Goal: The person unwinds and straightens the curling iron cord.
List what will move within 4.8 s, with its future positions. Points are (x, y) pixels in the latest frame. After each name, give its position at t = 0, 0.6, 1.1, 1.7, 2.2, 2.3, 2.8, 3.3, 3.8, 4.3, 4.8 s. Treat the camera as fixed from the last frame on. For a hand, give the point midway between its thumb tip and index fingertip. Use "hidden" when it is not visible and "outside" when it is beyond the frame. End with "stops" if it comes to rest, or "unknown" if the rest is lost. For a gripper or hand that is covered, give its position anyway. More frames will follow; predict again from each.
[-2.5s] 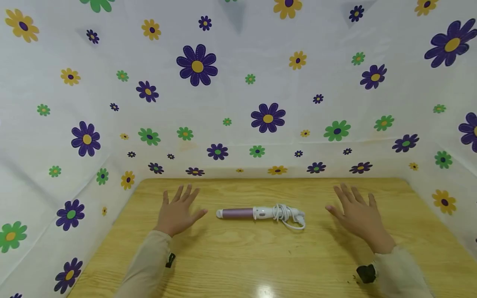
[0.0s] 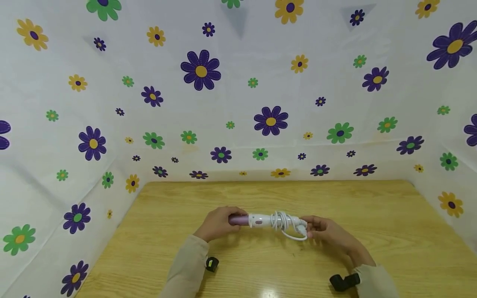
white and pink curling iron with cord: (258, 221) (256, 221) (257, 219) (257, 217) (256, 216) (256, 216) (259, 215) (260, 211) (254, 211) stops
right hand: (303, 224) (302, 224) (297, 223) (296, 221) (294, 219) (294, 219) (300, 215) (299, 213) (309, 211) (305, 215) (318, 207)

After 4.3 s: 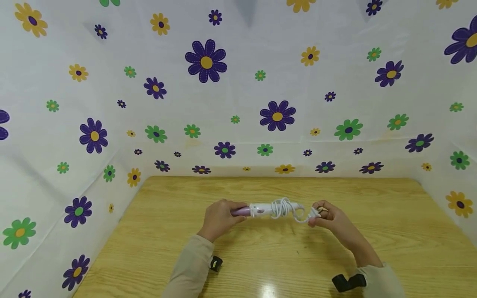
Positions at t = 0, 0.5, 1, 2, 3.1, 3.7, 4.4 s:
white and pink curling iron with cord: (259, 210) (257, 208) (253, 205) (250, 201) (242, 205) stops
left hand: (247, 210) (245, 208) (243, 207) (239, 204) (231, 206) stops
right hand: (310, 213) (324, 205) (329, 208) (337, 208) (400, 215) (394, 221) unknown

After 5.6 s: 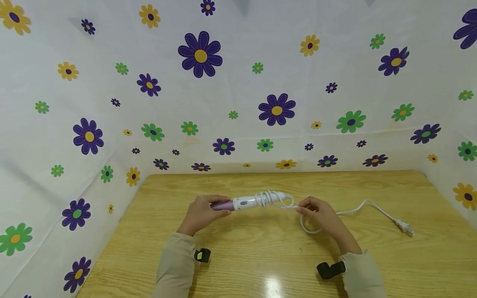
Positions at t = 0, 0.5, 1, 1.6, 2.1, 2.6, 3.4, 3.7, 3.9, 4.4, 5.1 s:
white and pink curling iron with cord: (244, 203) (247, 210) (236, 198) (240, 209) (234, 202) (235, 202) (237, 203) (238, 203) (238, 203) (238, 201) (234, 198)
left hand: (233, 205) (235, 210) (225, 202) (229, 210) (223, 205) (223, 204) (226, 206) (226, 205) (226, 205) (227, 205) (223, 201)
right hand: (297, 206) (306, 194) (316, 204) (336, 194) (355, 199) (338, 205) (296, 195) (286, 195) (288, 198) (298, 203) (328, 195)

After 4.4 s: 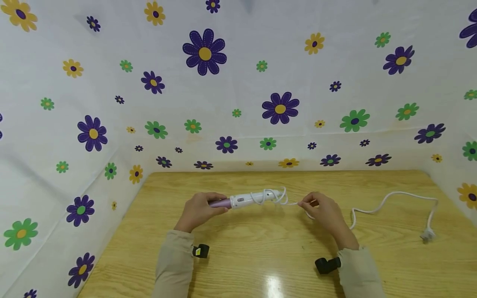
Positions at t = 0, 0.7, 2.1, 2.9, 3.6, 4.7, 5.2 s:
white and pink curling iron with cord: (241, 199) (236, 196) (242, 200) (245, 205) (240, 195) (234, 194) (234, 190)
right hand: (300, 201) (331, 195) (291, 201) (300, 196) (307, 203) (330, 189) (327, 201)

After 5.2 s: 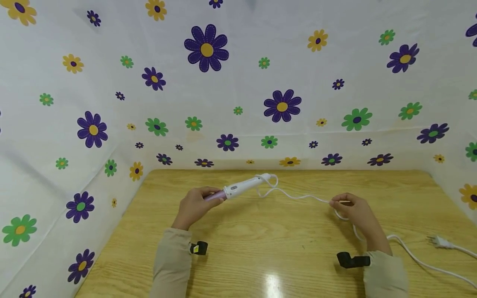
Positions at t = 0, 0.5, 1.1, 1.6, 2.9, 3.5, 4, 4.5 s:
white and pink curling iron with cord: (235, 189) (239, 192) (238, 192) (242, 195) (227, 203) (224, 211) (228, 211) (230, 211)
left hand: (224, 195) (228, 196) (228, 197) (231, 199) (217, 204) (213, 213) (226, 205) (230, 214)
right hand: (328, 200) (322, 197) (295, 207) (300, 204) (342, 214) (342, 207) (383, 216) (391, 226)

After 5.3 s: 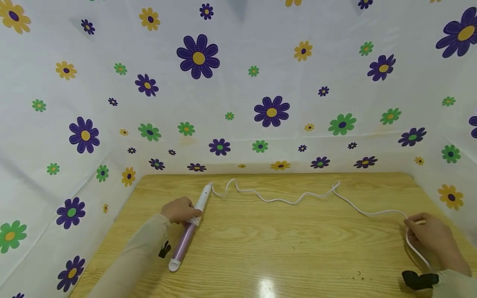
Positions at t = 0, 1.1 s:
white and pink curling iron with cord: (196, 219) (205, 225)
right hand: (402, 217) (377, 207)

